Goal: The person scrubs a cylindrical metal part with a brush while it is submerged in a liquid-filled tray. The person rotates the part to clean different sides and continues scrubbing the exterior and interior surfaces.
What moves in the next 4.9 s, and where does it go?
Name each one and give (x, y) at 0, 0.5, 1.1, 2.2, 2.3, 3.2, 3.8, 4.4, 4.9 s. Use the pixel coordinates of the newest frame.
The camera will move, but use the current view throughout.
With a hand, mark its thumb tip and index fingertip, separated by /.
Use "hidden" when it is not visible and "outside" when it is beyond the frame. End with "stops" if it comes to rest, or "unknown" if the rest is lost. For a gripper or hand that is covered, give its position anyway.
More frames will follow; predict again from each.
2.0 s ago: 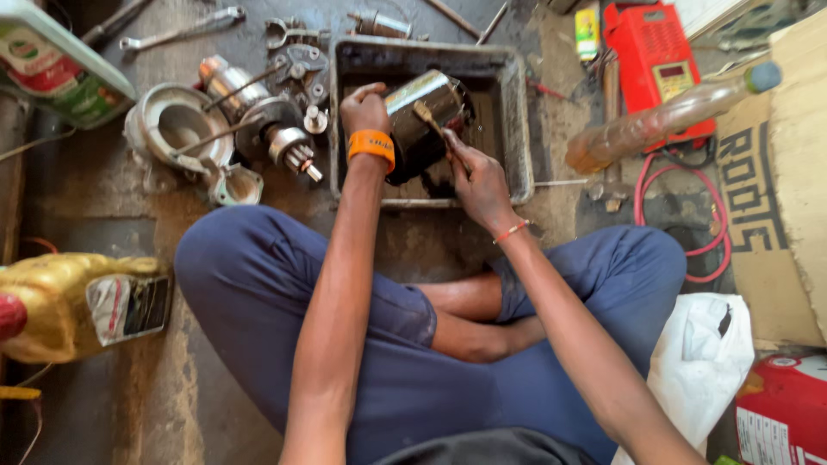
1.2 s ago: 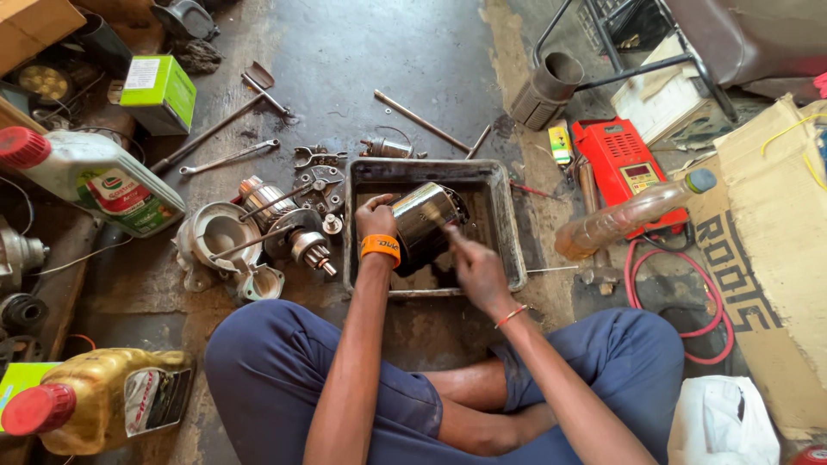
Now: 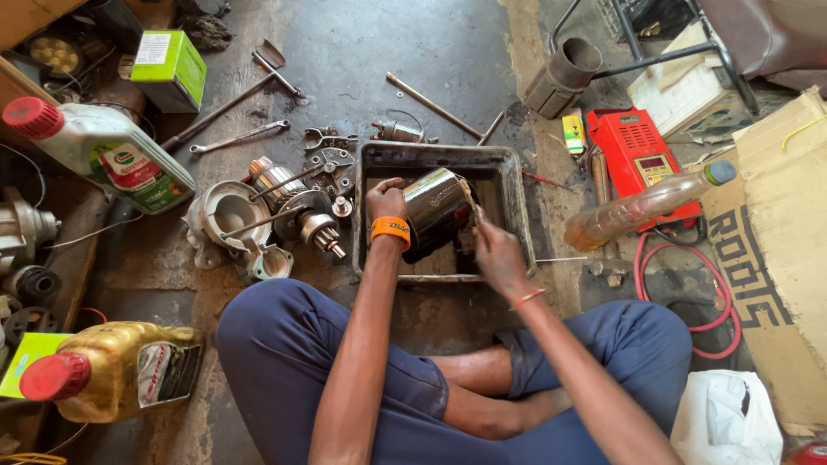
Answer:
black cylindrical metal motor housing: (434, 208) (443, 216) (448, 220) (444, 189) stops
small scrubbing brush: (473, 207) (447, 237) (488, 226) (461, 204) (447, 221) (438, 209) (445, 196) (439, 202) (438, 202)
left hand: (393, 195)/(400, 184) (417, 194)/(394, 208) (421, 199)/(410, 194) (417, 181)/(418, 197) (416, 178)/(416, 194) (413, 177)/(418, 193) stops
right hand: (477, 226)/(476, 209) (468, 256)/(462, 234) (493, 247)/(491, 228) (479, 226)/(467, 201) (465, 237)/(452, 221) (458, 230)/(438, 206) (456, 211)/(452, 204) (451, 220)/(442, 203) (452, 215)/(447, 208)

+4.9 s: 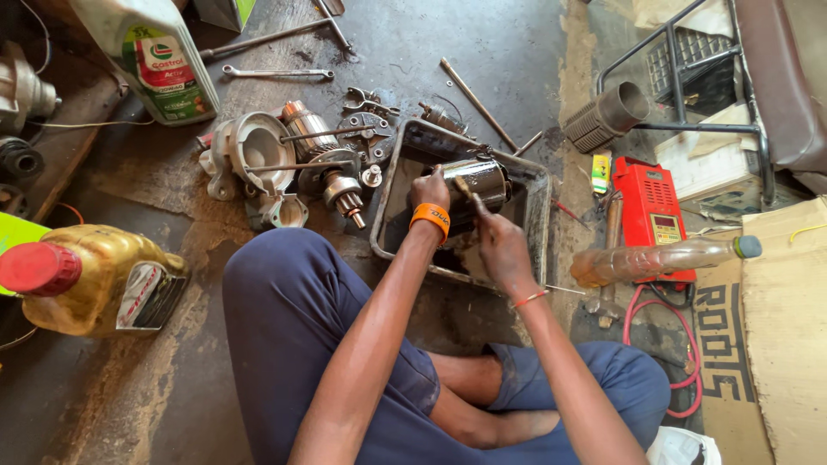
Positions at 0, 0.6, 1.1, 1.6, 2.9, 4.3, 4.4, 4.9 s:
small scrubbing brush: (474, 200) (473, 213) (477, 206) (484, 203) (501, 203) (483, 211) (513, 197) (487, 205)
right hand: (485, 217)/(481, 208) (480, 236)/(473, 216) (488, 229)/(483, 213) (490, 226)/(485, 219) (508, 202)/(495, 186) (490, 222)/(483, 215) (509, 222)/(505, 213) (486, 233)/(488, 208)

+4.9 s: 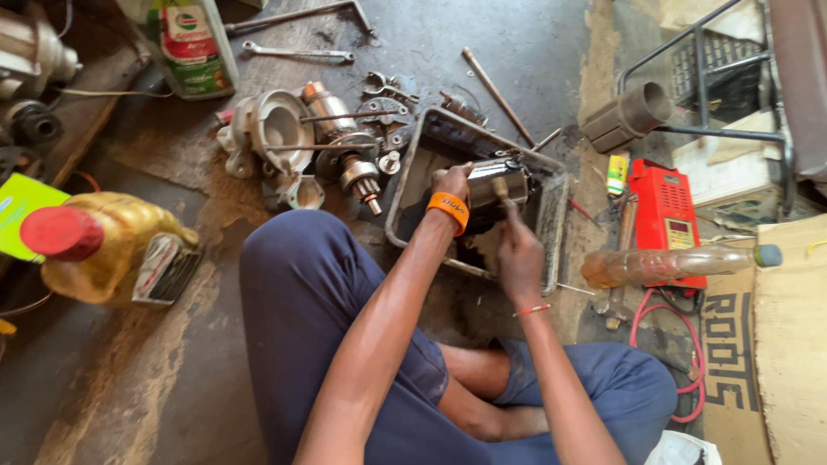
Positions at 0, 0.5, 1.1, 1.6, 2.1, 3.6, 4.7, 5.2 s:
small scrubbing brush: (507, 203) (521, 252) (501, 259) (489, 213) (516, 205) (520, 200) (522, 197) (503, 237)
left hand: (470, 163)/(471, 173) (477, 167)/(478, 169) (479, 162)/(477, 167) (477, 163)/(475, 173) (477, 163)/(477, 170) (489, 175)/(482, 181) (465, 171)/(470, 193) (477, 170)/(477, 180)
right hand: (503, 230)/(508, 205) (534, 262)/(525, 268) (508, 266)/(506, 254) (497, 237)/(492, 212) (515, 226)/(515, 200) (517, 223)/(536, 198) (520, 226)/(519, 208) (512, 263)/(513, 246)

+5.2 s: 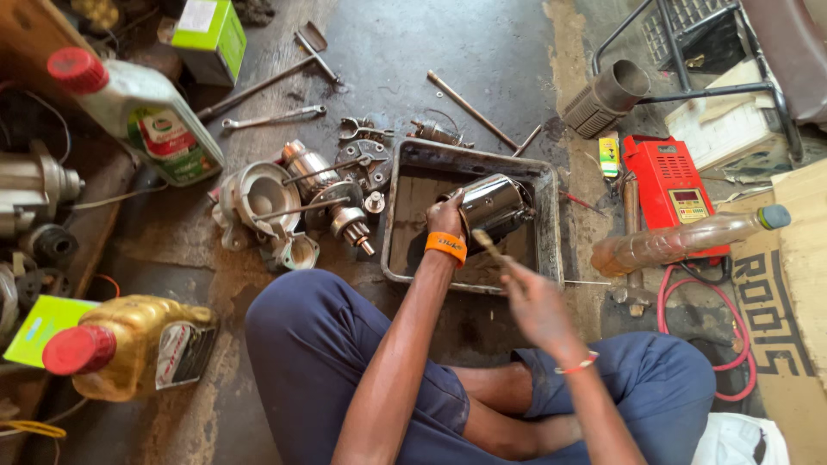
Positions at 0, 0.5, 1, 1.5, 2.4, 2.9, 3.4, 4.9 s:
small scrubbing brush: (495, 254) (496, 268) (466, 238) (515, 213) (476, 218) (488, 224) (522, 216) (498, 209)
right hand: (509, 279)/(507, 260) (511, 278)/(497, 262) (477, 254)/(470, 243) (511, 244)/(506, 233) (503, 235)/(494, 219) (510, 250)/(503, 220) (529, 240)/(532, 219) (498, 242)/(491, 234)

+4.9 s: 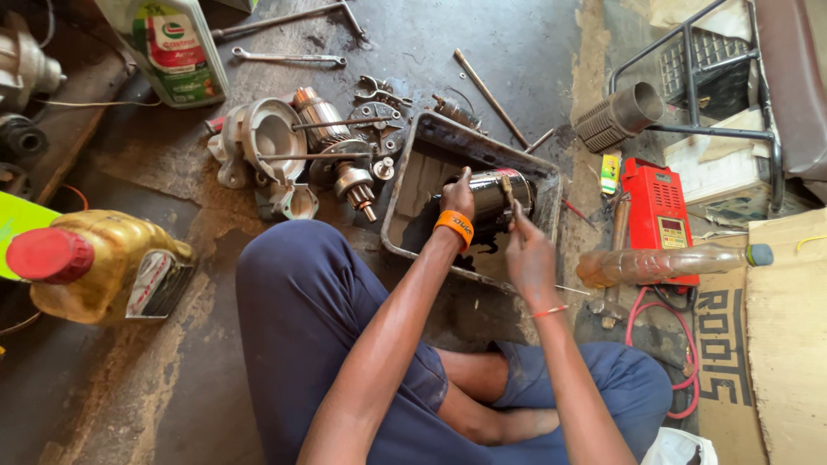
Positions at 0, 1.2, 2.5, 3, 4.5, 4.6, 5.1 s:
black cylindrical metal motor housing: (495, 198) (493, 193) (496, 193) (499, 193) (486, 178) (484, 177) (491, 175)
small scrubbing brush: (513, 203) (518, 238) (526, 205) (536, 214) (501, 207) (478, 215) (518, 201)
left hand: (463, 169)/(471, 193) (473, 166)/(474, 189) (472, 168)/(476, 190) (471, 170)/(478, 186) (467, 162)/(466, 172) stops
right hand: (507, 235)/(500, 227) (534, 260)/(527, 241) (521, 227)/(518, 215) (526, 241)/(530, 222) (503, 230)/(499, 208) (487, 237)/(480, 211) (513, 225)/(516, 204)

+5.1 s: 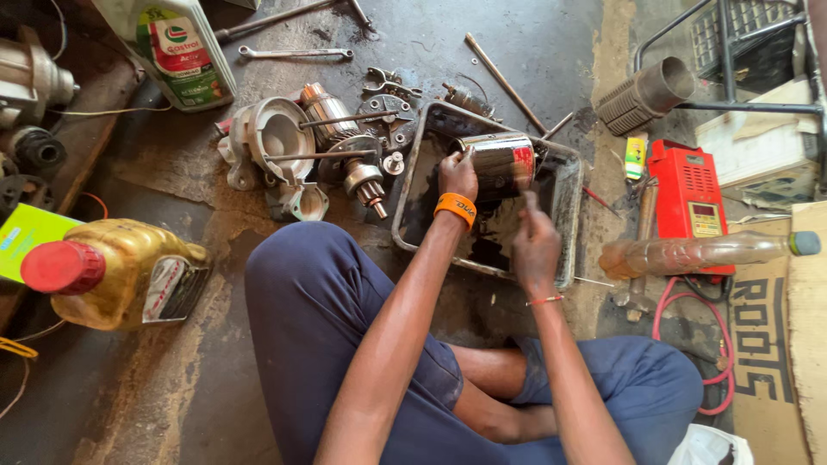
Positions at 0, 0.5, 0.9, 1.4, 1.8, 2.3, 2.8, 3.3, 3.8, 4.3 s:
black cylindrical metal motor housing: (499, 164) (492, 168) (499, 172) (502, 180) (505, 181) (505, 184) (506, 187) (505, 187) (509, 194) (502, 175)
small scrubbing brush: (526, 190) (525, 183) (495, 198) (506, 202) (524, 200) (531, 199) (539, 197) (534, 195) (542, 193) (518, 201)
left hand: (470, 147)/(470, 167) (465, 157)/(473, 161) (472, 154)/(480, 162) (476, 156)/(483, 171) (476, 160)/(479, 174) (480, 161)/(486, 177) (481, 162)/(484, 182) (477, 161)/(484, 179) (480, 161)/(487, 179) (485, 162)/(488, 170)
right hand: (521, 215)/(523, 194) (513, 212)/(508, 205) (518, 214)/(513, 202) (521, 222)/(518, 205) (517, 227)/(515, 220) (525, 225)/(518, 216) (531, 225)/(523, 216) (522, 221)/(518, 211) (529, 219)/(525, 211) (533, 221)/(527, 210)

